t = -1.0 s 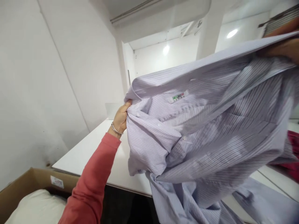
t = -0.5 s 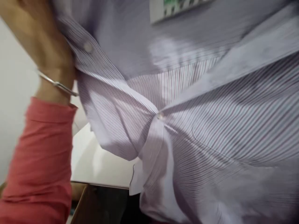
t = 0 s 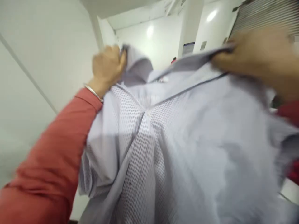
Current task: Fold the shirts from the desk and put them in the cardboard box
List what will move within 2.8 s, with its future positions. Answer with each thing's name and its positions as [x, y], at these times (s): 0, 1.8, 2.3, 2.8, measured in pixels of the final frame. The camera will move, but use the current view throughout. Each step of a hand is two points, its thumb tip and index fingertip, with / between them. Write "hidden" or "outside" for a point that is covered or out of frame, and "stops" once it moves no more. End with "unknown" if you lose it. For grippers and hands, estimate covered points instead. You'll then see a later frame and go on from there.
lavender striped button-up shirt: [175, 149] [177, 176] [170, 189] [184, 200]
left hand: [122, 52]/[115, 52] [111, 123]/[108, 122] [81, 167]/[89, 152] [71, 139]/[73, 128]

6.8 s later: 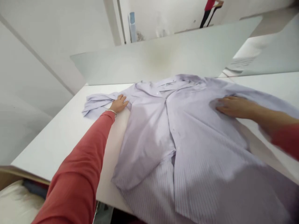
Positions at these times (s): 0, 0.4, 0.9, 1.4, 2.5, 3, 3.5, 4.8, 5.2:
lavender striped button-up shirt: [180, 137] [177, 136] [175, 133] [177, 138] [183, 136] [185, 133] [170, 147] [183, 146] [187, 151]
left hand: [127, 102]/[126, 97] [127, 114]/[129, 108] [130, 111]/[132, 108] [127, 111]/[132, 108] [125, 107]/[126, 104] [120, 105]/[123, 105] [108, 117]/[111, 114] [159, 203]/[162, 198] outside
right hand: [210, 104]/[215, 101] [147, 180]/[146, 178] [135, 194]/[129, 171] [144, 205]/[138, 206] [208, 195]/[210, 186] unknown

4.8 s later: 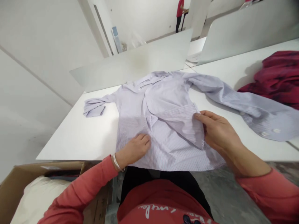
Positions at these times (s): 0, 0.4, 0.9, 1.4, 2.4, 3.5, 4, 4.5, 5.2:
left hand: [146, 146]/[148, 145] [141, 142]/[137, 151] [156, 146]/[154, 148] [161, 159]/[157, 158] [124, 156]/[126, 149] [105, 154]/[107, 143] [150, 108]/[150, 108] [149, 107]/[150, 107] [152, 107]/[153, 109]
right hand: [193, 115]/[195, 117] [184, 108]/[186, 112] [179, 109]/[179, 113] [175, 115]/[176, 118] [230, 142]/[233, 138] [240, 138]/[234, 123] [153, 104]/[154, 106] [152, 105]/[153, 104] [153, 100]/[153, 104]

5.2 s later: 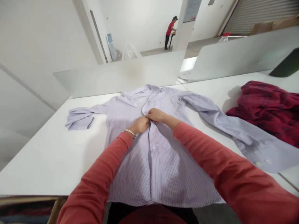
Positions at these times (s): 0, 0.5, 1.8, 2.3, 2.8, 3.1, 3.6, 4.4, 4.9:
lavender striped button-up shirt: [153, 134] [150, 133] [150, 139] [149, 141] [148, 142] [148, 140] [147, 139] [147, 137] [151, 136]
left hand: [147, 123]/[148, 125] [157, 153]/[152, 148] unknown
right hand: [148, 116]/[148, 120] [147, 120]/[146, 123] [147, 132]/[147, 130] [147, 131]/[147, 130] [147, 132]/[147, 131] [148, 132]/[147, 131] [144, 135]/[144, 129] [165, 154]/[158, 141] [197, 195]/[188, 174]

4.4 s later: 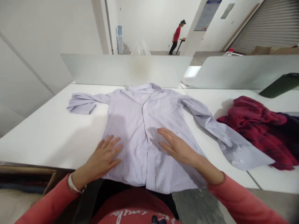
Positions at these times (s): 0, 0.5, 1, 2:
left hand: [120, 159]/[124, 146] [120, 175]/[126, 156] [145, 142]/[145, 142] [149, 129]/[148, 129]
right hand: [161, 142]/[156, 131] [181, 178]/[176, 162] [148, 177]/[145, 167] [160, 171]/[156, 171]

